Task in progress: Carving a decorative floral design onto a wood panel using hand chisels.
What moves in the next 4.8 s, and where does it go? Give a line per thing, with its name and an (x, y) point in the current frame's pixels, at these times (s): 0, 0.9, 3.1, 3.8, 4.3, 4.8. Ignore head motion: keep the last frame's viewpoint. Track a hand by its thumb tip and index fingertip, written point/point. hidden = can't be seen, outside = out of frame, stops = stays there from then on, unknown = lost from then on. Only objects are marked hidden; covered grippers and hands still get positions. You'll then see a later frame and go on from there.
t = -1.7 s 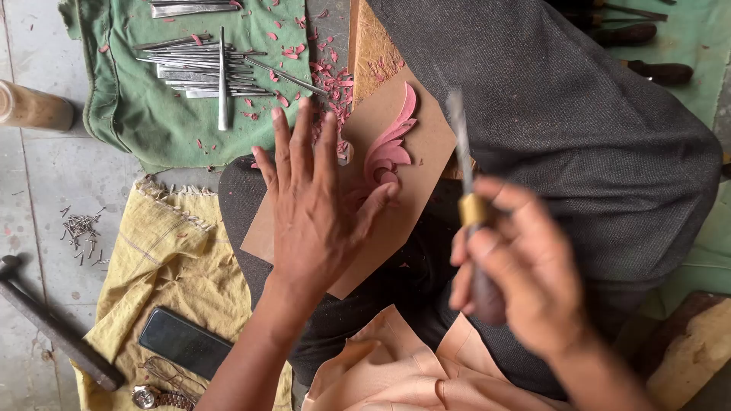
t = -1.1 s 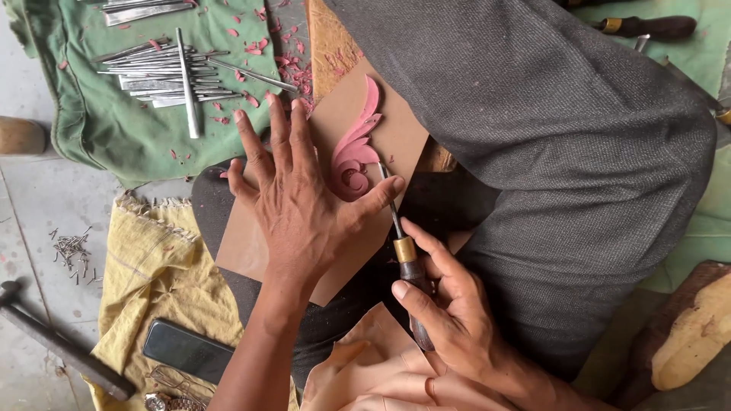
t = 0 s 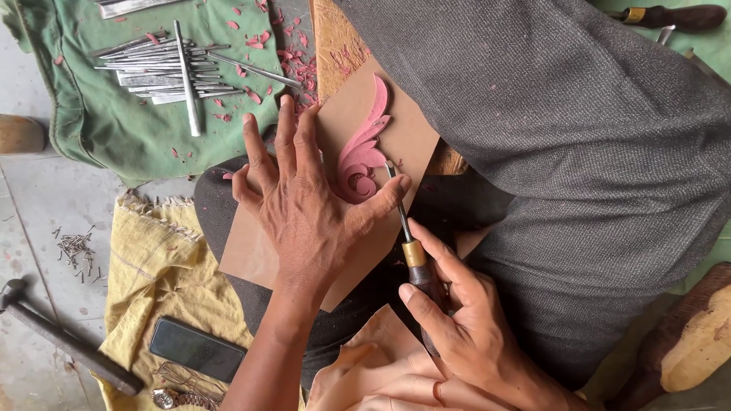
wood panel with pink floral carving: (363, 139) (366, 144) (364, 117) (364, 117) (363, 153) (345, 135)
dark-handled chisel with brass ferrule: (413, 253) (421, 243) hidden outside stops
left hand: (405, 184)/(308, 108) (405, 179)/(311, 114) (173, 372)/(157, 380) unknown
right hand: (405, 293)/(408, 227) (415, 282)/(411, 212) unknown

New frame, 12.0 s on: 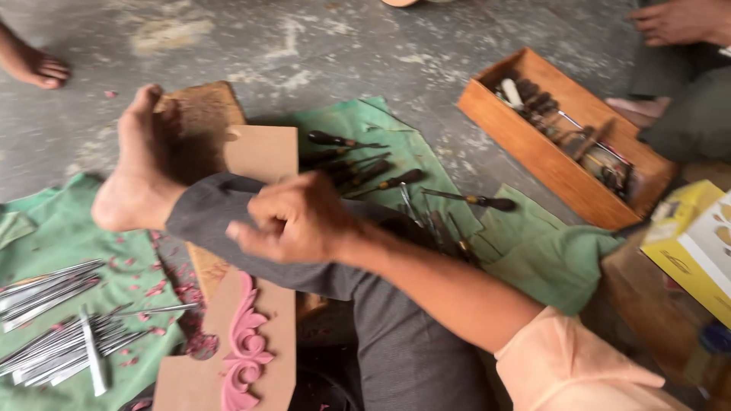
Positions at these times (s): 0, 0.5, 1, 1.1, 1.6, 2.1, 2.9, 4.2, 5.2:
wood panel with pink floral carving: (246, 311) (246, 311) (254, 305) (244, 305) (229, 313) (229, 313) (229, 313) (231, 309) (219, 296)
right hand: (237, 223)/(293, 231) (429, 94)/(432, 91) (308, 245)/(293, 197) (302, 247)/(289, 197) (293, 247)/(285, 195) (290, 247)/(283, 197) (437, 300)/(434, 286) (274, 331)/(262, 318) (238, 383)/(215, 363)

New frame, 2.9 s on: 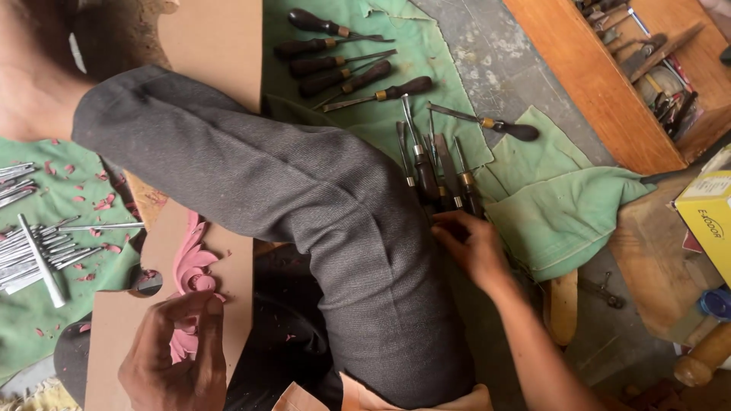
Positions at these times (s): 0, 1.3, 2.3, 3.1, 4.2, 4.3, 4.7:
wood panel with pink floral carving: (194, 251) (186, 231) (169, 215) (192, 213) (219, 203) (218, 206) (204, 199)
left hand: (214, 300)/(205, 296) (205, 338)/(169, 324) (175, 349)/(161, 338) (199, 340)/(192, 339) (280, 326)/(265, 333) (274, 334)/(260, 335) (250, 333)/(227, 332)
right hand: (438, 231)/(437, 215) (233, 269)/(217, 253) (196, 316)/(166, 294) (311, 357)/(300, 335) (375, 192)/(372, 175) (369, 191)/(366, 173) (357, 204)/(354, 176)

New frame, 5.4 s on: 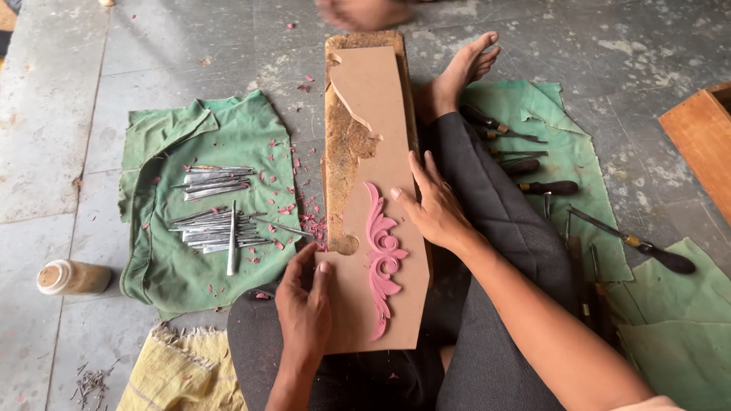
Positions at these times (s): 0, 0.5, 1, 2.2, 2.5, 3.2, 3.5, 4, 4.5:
wood panel with pink floral carving: (379, 208) (382, 203) (389, 209) (376, 204) (377, 205) (383, 215) stops
left hand: (324, 263)/(316, 244) (304, 228)/(342, 217) (323, 238)/(346, 227) unknown
right hand: (395, 193)/(418, 152) (400, 177)/(412, 156) (398, 191)/(413, 161) (406, 180)/(410, 172) (406, 181)/(410, 172) (405, 185)/(411, 176) (405, 191)/(414, 181) (401, 201)/(414, 182) (405, 199)/(416, 180)

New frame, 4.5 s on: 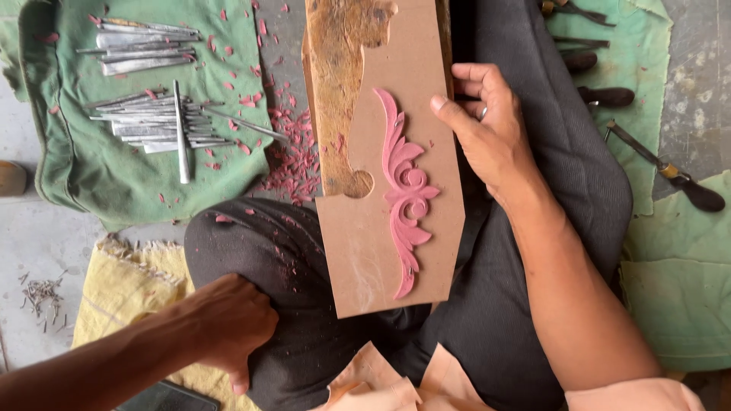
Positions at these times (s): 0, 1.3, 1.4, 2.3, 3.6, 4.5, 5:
wood panel with pink floral carving: (397, 123) (386, 134) (386, 134) (395, 138) (403, 140) (387, 132) (391, 140)
dark-handled bent gouge with steel ferrule: (594, 132) (594, 132) (594, 132) (594, 132) (640, 236) (506, 238) (484, 170)
left hand: (235, 400)/(245, 332) (234, 336)/(225, 318) (225, 316)/(219, 319) (433, 274)/(348, 175) (441, 262)/(368, 170) (403, 251)/(324, 183) (268, 218)/(300, 140)
right hand: (437, 102)/(454, 72) (710, 98)/(729, 76) outside (601, 237)/(598, 214) (622, 254)/(665, 214) (511, 263)/(519, 220) (489, 200)/(495, 160)

